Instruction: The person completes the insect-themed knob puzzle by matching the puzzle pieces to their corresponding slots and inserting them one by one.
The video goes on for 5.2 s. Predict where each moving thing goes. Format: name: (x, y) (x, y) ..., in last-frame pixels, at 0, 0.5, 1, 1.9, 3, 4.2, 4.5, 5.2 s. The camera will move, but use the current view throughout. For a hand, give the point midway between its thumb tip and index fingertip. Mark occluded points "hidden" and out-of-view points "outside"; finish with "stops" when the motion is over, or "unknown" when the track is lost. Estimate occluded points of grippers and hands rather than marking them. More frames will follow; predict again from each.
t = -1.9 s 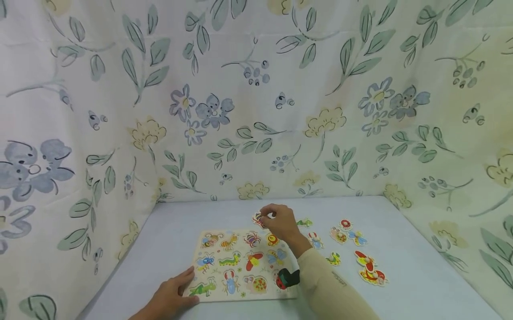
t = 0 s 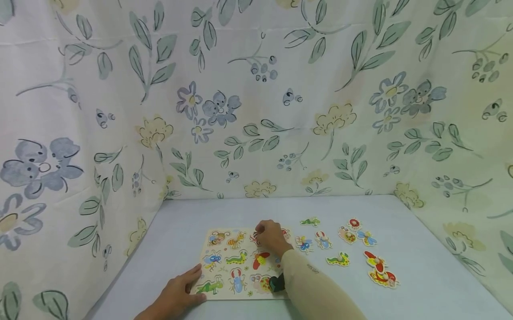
right hand: (255, 236) (255, 234) (263, 215) (331, 191) (401, 228) (391, 263) (387, 270) (387, 275)

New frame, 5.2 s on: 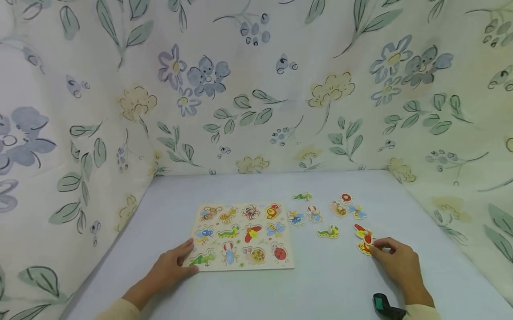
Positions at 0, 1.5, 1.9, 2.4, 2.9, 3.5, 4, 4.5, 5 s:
yellow and red bee puzzle piece: (367, 248) (372, 242) (369, 229) (353, 206) (327, 186) (299, 181) (289, 184) (278, 192) (271, 204)
right hand: (374, 249) (380, 243) (377, 227) (361, 204) (334, 184) (305, 177) (291, 181) (280, 189) (272, 200)

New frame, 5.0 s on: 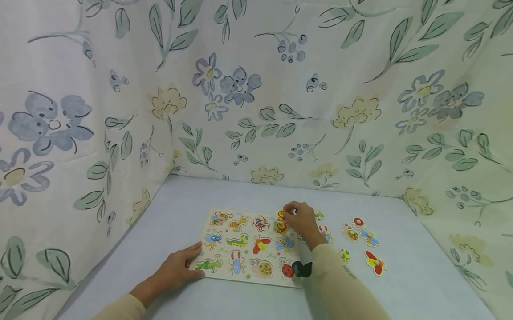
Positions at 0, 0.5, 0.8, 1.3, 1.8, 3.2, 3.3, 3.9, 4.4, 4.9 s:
yellow and red bee puzzle piece: (283, 216) (281, 225) stops
right hand: (284, 213) (282, 222) (282, 223) (282, 225) (286, 217) (316, 201) (316, 202) (313, 213) (311, 220) (309, 226)

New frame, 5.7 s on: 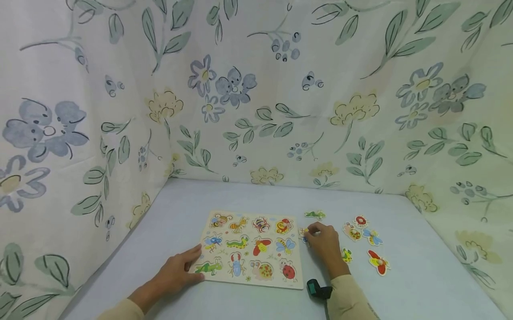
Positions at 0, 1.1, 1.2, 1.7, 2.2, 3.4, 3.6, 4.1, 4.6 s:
blue fly puzzle piece: (305, 235) (307, 224) (306, 223) (299, 217) (283, 213) (240, 222) (234, 223) (219, 229) (213, 233)
right hand: (307, 234) (307, 225) (306, 224) (298, 218) (282, 212) (236, 222) (229, 224) (215, 232) (209, 237)

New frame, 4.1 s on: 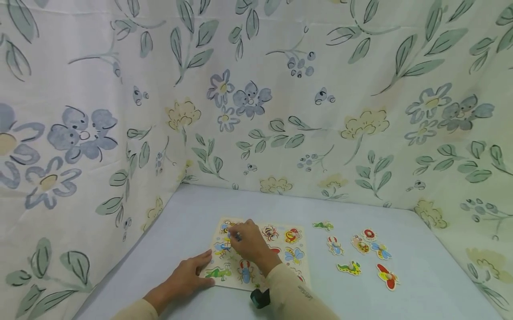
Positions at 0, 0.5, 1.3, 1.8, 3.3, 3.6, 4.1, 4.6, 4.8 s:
blue fly puzzle piece: (232, 234) (225, 238) (223, 244) (222, 244) (223, 248) stops
right hand: (228, 237) (221, 242) (218, 247) (217, 248) (218, 252) (217, 253) (219, 244) (248, 213) (262, 204)

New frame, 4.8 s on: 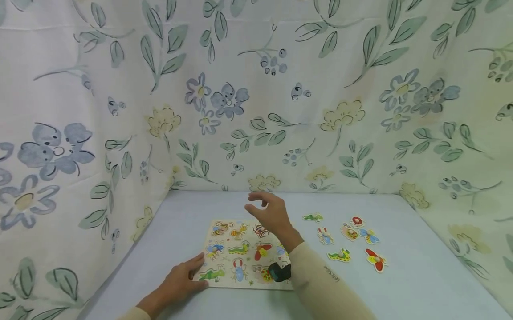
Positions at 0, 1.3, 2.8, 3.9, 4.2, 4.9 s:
green caterpillar puzzle piece: (339, 256) (339, 256) (339, 256) (337, 251) (336, 244) (309, 229)
right hand: (246, 202) (338, 199) (339, 242) (339, 251) (335, 244) (310, 229)

